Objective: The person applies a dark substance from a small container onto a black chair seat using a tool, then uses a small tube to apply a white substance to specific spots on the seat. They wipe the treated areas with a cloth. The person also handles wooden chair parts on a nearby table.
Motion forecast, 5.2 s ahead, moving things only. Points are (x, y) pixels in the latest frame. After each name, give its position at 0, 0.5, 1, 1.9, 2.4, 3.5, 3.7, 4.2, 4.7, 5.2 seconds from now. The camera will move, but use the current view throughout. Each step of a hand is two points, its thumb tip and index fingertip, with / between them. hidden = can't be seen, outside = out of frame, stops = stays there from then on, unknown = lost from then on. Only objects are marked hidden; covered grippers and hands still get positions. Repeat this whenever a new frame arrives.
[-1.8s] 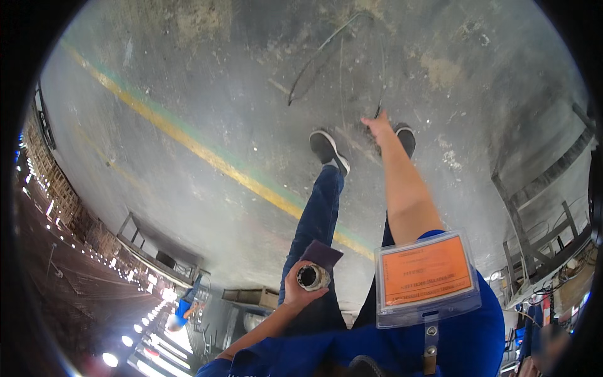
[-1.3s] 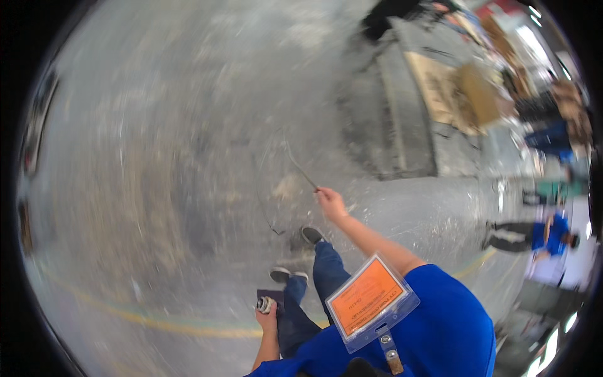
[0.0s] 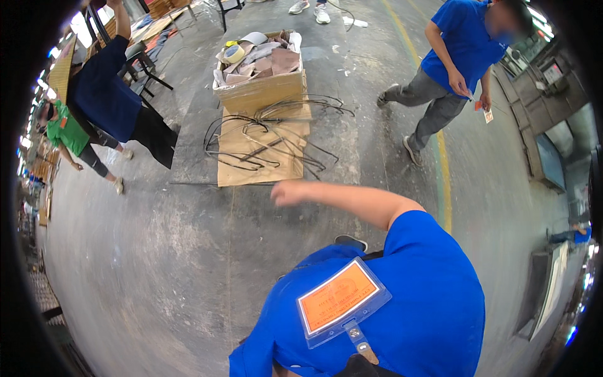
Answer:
small jar of black filler: hidden (176, 297) (175, 317) (113, 220) (107, 192) (93, 136) (98, 125) (122, 87) (135, 65) (133, 72)
small dark purple sandpaper sheet: hidden (182, 291) (175, 308) (115, 214) (108, 187) (95, 133) (101, 122) (117, 94) (137, 66) (133, 74)
left hand: (243, 311)/(231, 312) (184, 295)/(176, 292) (176, 308)/(174, 314) (116, 218)/(114, 220) (110, 189)/(108, 192) (95, 135)/(93, 135) (97, 127)/(97, 125) (122, 90)/(127, 85) (132, 69)/(138, 62) (130, 75)/(135, 71)
right hand: (276, 205)/(271, 198) (215, 265)/(213, 259) (158, 229)/(161, 229) (105, 161)/(109, 164) (110, 135)/(114, 135) (136, 98)/(139, 100) (136, 105)/(139, 108) (120, 129)/(120, 133) (115, 134)/(115, 137) (110, 126)/(110, 130)

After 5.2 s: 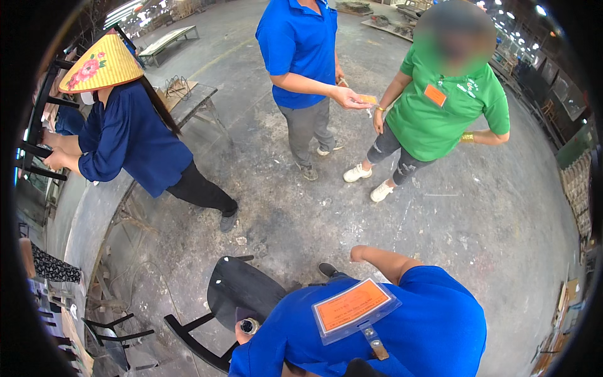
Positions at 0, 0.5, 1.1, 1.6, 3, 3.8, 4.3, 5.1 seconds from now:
small jar of black filler: (249, 326) (254, 322) (264, 318) (264, 320) (221, 374) (216, 363) (216, 364) (208, 364)
small dark purple sandpaper sheet: (247, 315) (251, 311) (260, 306) (256, 309) outside (211, 370) (211, 370) (200, 365)
left hand: (260, 326)/(243, 321) (261, 320)/(248, 316) (267, 317)/(256, 315) (277, 318)/(258, 316) (219, 364)/outside (215, 354)/(216, 369) (214, 355)/(216, 370) (205, 352)/(205, 367)
right hand: (351, 263)/(355, 260) (343, 258)/(347, 256) (348, 253)/(352, 250) (347, 252)/(351, 249) (347, 257)/(351, 253) (324, 243)/(326, 238) (310, 235)/(313, 229) (294, 249)/(298, 245)

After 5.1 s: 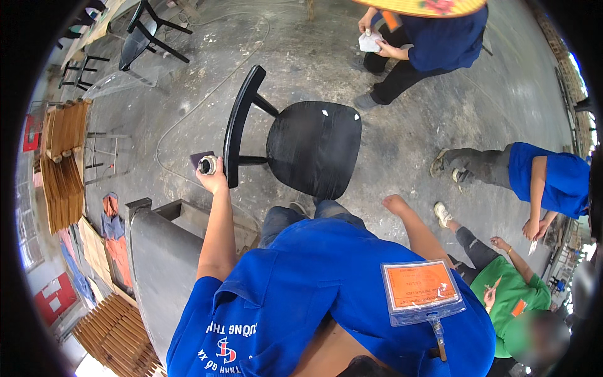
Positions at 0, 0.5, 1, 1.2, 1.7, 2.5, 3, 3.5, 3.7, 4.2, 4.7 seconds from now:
small jar of black filler: (207, 166) (207, 170) (191, 180) (188, 169) (160, 159) (141, 162) (135, 165) (121, 117) (119, 111) (115, 115) (111, 119)
small dark purple sandpaper sheet: (200, 158) (202, 158) (185, 169) (182, 159) (157, 150) (138, 155) (132, 162) (119, 113) (117, 106) (112, 113) (107, 120)
left hand: (220, 157)/(200, 164) (218, 171)/(200, 166) (202, 182)/(186, 177) (198, 171)/(184, 165) (167, 163)/(158, 156) (147, 162)/(140, 161) (140, 161)/(134, 167) (125, 116)/(120, 116) (122, 111)/(116, 110) (122, 127)/(118, 135) (115, 112)/(109, 122)
right hand: (380, 203)/(383, 203) (365, 208)/(368, 209) (326, 164)/(328, 164) (292, 161)/(291, 158) (198, 148)/(200, 143) (217, 92)/(224, 90) (193, 62)/(200, 61) (169, 48)/(176, 47) (138, 51)/(142, 50) (136, 48)/(139, 47) (145, 46)/(148, 46)

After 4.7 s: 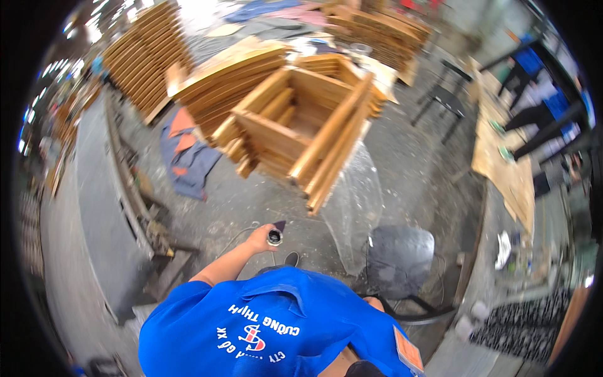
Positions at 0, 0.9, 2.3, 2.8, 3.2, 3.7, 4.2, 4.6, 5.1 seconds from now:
small jar of black filler: (274, 238) (186, 256) (116, 163) (124, 133) (146, 105) (165, 80) (173, 76) (191, 66) (218, 56)
small dark purple sandpaper sheet: (280, 226) (177, 246) (135, 147) (152, 122) (166, 103) (184, 84) (200, 76) (256, 77) (272, 87)
left hand: (276, 251)/(274, 230) (194, 260)/(181, 252) (120, 162)/(116, 162) (121, 131)/(128, 130) (146, 103)/(149, 102) (164, 82)/(169, 79) (170, 78)/(176, 76) (187, 68)/(193, 66) (214, 59)/(222, 57)
right hand: (360, 303)/(362, 301) (233, 226)/(234, 222) (138, 144)/(138, 145) (155, 121)/(158, 120) (169, 103)/(173, 103) (189, 88)/(194, 87) (204, 81)/(209, 80) (262, 83)/(266, 87) (277, 95)/(281, 98)

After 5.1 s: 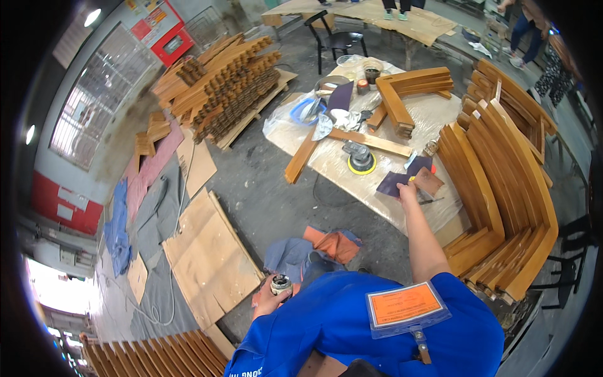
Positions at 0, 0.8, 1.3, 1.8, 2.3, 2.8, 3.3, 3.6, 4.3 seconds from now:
small jar of black filler: (281, 285) (247, 196) (245, 216) (248, 201) (267, 163) (274, 161) (270, 160) (262, 156) (234, 163)
small dark purple sandpaper sheet: (393, 184) (390, 166) stops
crumpled silvery plastic bag: (322, 127) (323, 129) (315, 110) (306, 109) stops
reddish-brown sanding pad: (428, 182) (428, 182) (428, 182) (428, 182) (428, 182) (430, 182) (425, 164) stops
thin metal blade tool: (432, 201) (432, 201) (432, 201) (432, 201) (432, 201) (432, 201) (432, 201) (425, 196) (243, 122)
left hand: (290, 291)/(282, 277) (259, 212)/(254, 201) (258, 230)/(248, 224) (256, 215)/(249, 207) (271, 178)/(268, 166) (275, 175)/(274, 161) (272, 175)/(272, 160) (266, 172)/(265, 157) (257, 183)/(253, 166)
right hand: (397, 183)/(399, 179) (335, 147)/(328, 129) (322, 112)/(316, 109) (293, 132)/(291, 125) (387, 142)/(387, 142) (441, 188)/(442, 186) (433, 212)/(434, 216) (440, 192)/(440, 193) (291, 138)/(278, 134)

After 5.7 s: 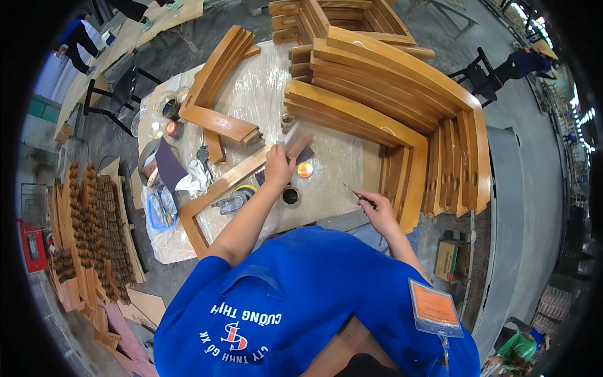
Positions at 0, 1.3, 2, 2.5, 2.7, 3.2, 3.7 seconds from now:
small jar of black filler: (290, 196) (290, 196) (290, 196) (290, 196) (290, 196) (292, 196) (306, 179)
reddish-brown sanding pad: (298, 142) (315, 135) stops
thin metal blade tool: (358, 195) (342, 187) (335, 187) (352, 200) (342, 207) (335, 205) (358, 208)
small jar of brown filler: (287, 122) (328, 178) (330, 177) (339, 158) (333, 154) stops
left hand: (292, 160)/(282, 144) (327, 190)/(333, 175) (327, 188)/(335, 173) (339, 170)/(343, 152) (333, 161)/(340, 140) (291, 211)/(292, 185) (303, 202)/(315, 165)
right hand: (360, 204)/(355, 193) (349, 195)/(341, 186) (347, 197)/(336, 185) (355, 209)/(351, 198) (346, 215)/(344, 204) (339, 212)/(337, 206) (367, 226)/(363, 212)

